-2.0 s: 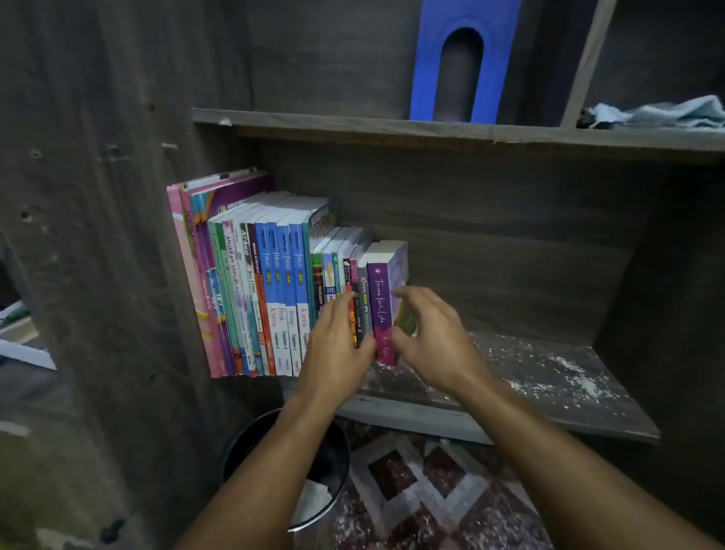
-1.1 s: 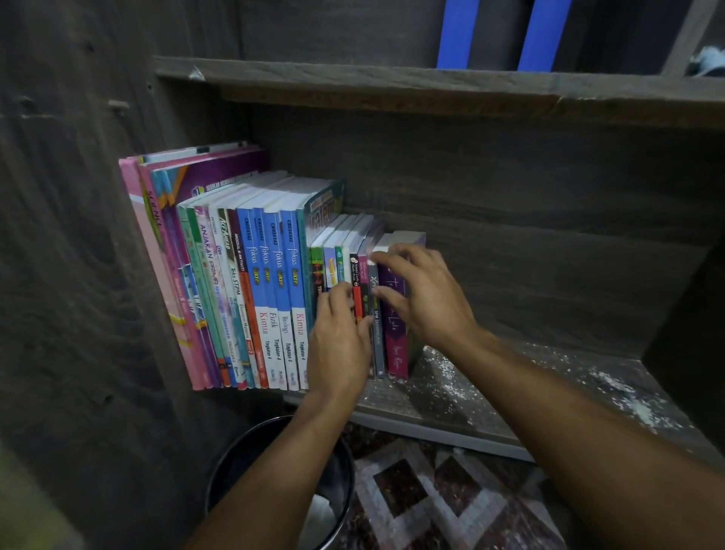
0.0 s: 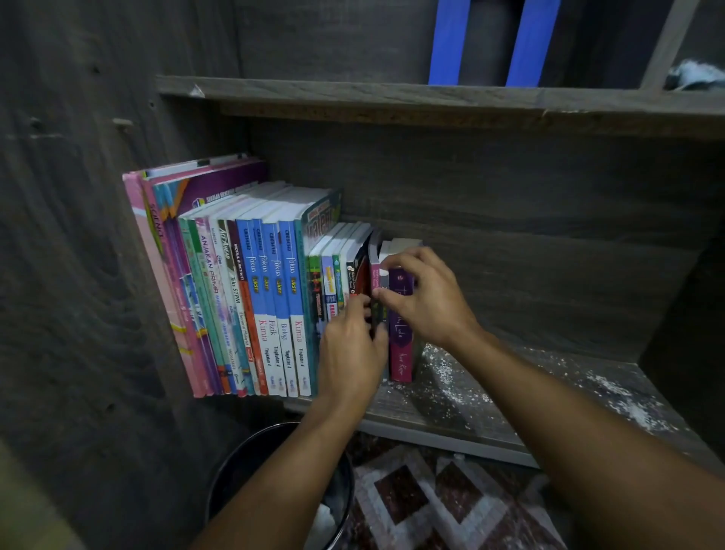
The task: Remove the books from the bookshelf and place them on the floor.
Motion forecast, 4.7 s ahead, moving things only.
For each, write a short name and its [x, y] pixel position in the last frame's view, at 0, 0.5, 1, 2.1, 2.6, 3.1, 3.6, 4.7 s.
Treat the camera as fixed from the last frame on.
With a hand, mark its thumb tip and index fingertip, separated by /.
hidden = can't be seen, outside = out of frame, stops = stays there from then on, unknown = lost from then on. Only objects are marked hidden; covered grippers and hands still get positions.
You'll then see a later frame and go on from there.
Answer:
stack of novels with purple and green cover: [397, 308] [401, 304] [420, 312] [438, 324] [487, 328] [533, 430] outside outside
left hand: [384, 323]/[369, 296] [424, 313]/[376, 283] [431, 323]/[379, 286] [432, 349]/[387, 293] [462, 335]/[408, 263] [489, 408]/[446, 337] [509, 547]/[465, 463] outside
right hand: [373, 288]/[378, 265] [437, 305]/[421, 281] [446, 325]/[444, 289] [462, 324]/[438, 303] [511, 320]/[502, 309] [563, 406]/[555, 382] [579, 548]/[568, 519] outside

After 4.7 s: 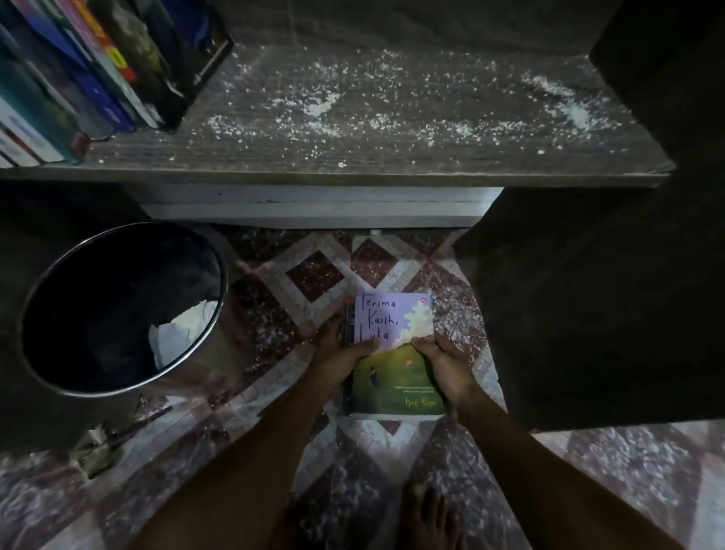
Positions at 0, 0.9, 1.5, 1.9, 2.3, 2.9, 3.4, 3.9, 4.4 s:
stack of novels with purple and green cover: [393, 354] [391, 361] [391, 364] [393, 412] stops
stack of paperbacks with red Cerita Hantu cover: [142, 54] [142, 54] [142, 54] [142, 54] [142, 54] [142, 54] [142, 54] outside outside
left hand: [378, 347]/[364, 320] [371, 359]/[363, 350] [368, 359]/[366, 351] [362, 330]/[339, 296] [225, 124]/outside unknown
right hand: [413, 342]/[412, 343] [411, 350]/[408, 354] [411, 354]/[417, 352] [412, 345]/[421, 313] [317, 143]/outside unknown

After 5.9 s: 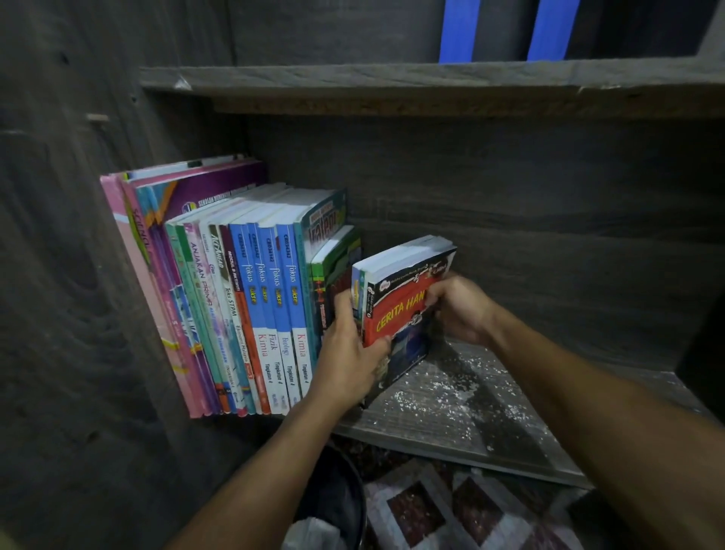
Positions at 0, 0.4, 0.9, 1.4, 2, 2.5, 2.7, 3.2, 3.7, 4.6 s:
stack of paperbacks with red Cerita Hantu cover: [402, 320] [433, 329] [424, 318] [436, 324] [458, 338] [556, 510] outside outside outside outside
left hand: [388, 334]/[365, 296] [405, 340]/[390, 290] [400, 319]/[383, 296] [405, 337]/[392, 298] [418, 342]/[396, 291] [475, 478]/[457, 401] outside/[487, 459] outside outside outside
right hand: [425, 306]/[416, 289] [464, 323]/[452, 291] [453, 328]/[448, 300] [464, 337]/[463, 306] [488, 340]/[501, 291] [577, 479]/[576, 422] outside/[622, 491] outside outside outside

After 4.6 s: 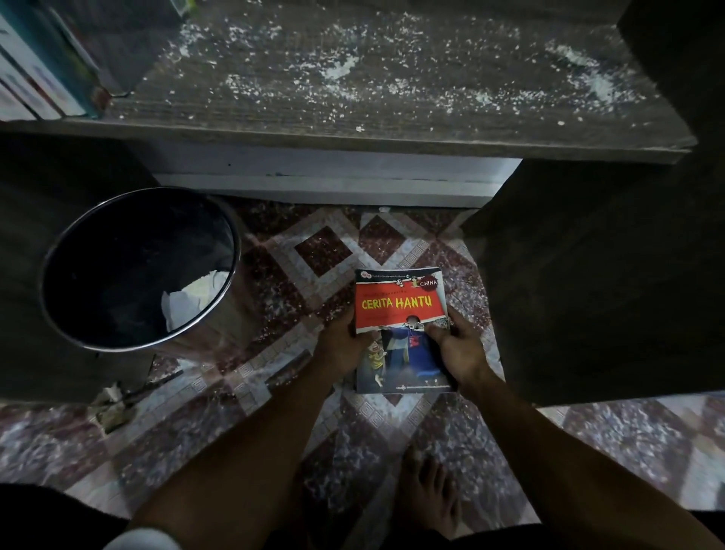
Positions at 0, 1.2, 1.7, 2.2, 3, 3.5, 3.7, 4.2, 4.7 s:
stack of paperbacks with red Cerita Hantu cover: [402, 330] [398, 437] stops
stack of Concise and Strategi workbooks: [96, 48] [96, 48] [96, 48] [96, 48] [96, 48] outside outside outside outside
left hand: [377, 336]/[373, 313] [385, 254]/[376, 175] unknown
right hand: [429, 329]/[428, 308] [433, 295]/[460, 187] unknown

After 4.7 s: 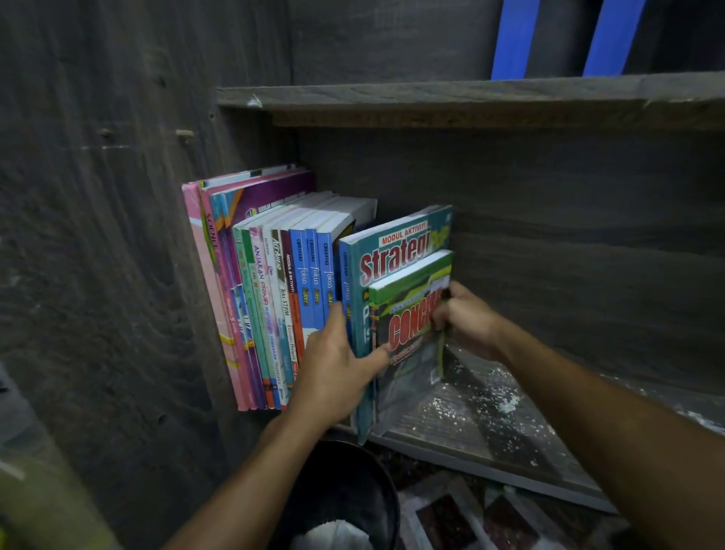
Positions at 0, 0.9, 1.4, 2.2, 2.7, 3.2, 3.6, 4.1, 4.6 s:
stack of Concise and Strategi workbooks: [402, 320] [463, 322] [458, 318] [522, 415] outside outside outside outside outside
left hand: [389, 345]/[368, 318] [427, 337]/[410, 290] [415, 345]/[399, 315] [471, 406]/[456, 347] [550, 547]/[548, 498] outside outside outside outside
right hand: [440, 328]/[418, 300] [507, 349]/[497, 299] [506, 349]/[512, 298] [591, 421]/[594, 359] outside outside outside outside outside

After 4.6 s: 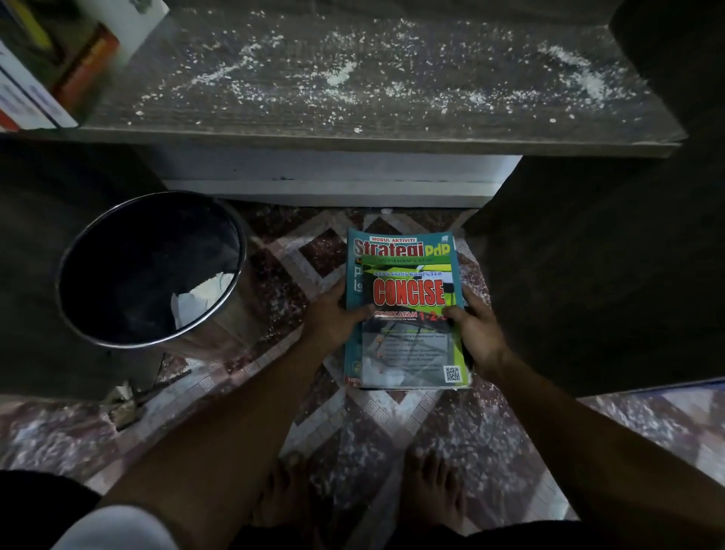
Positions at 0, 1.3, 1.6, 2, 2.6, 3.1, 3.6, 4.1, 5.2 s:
stack of Concise and Strategi workbooks: [407, 310] [404, 322] [288, 227] stops
bunch of three blue and white textbooks: [68, 54] [68, 54] [68, 54] [68, 54] [68, 54] [68, 54] outside outside outside
left hand: [378, 309]/[365, 279] [377, 318]/[369, 290] [405, 248]/[388, 169] [357, 68]/outside unknown
right hand: [445, 311]/[440, 288] [436, 327]/[442, 298] [447, 283]/[481, 204] [471, 108]/outside unknown

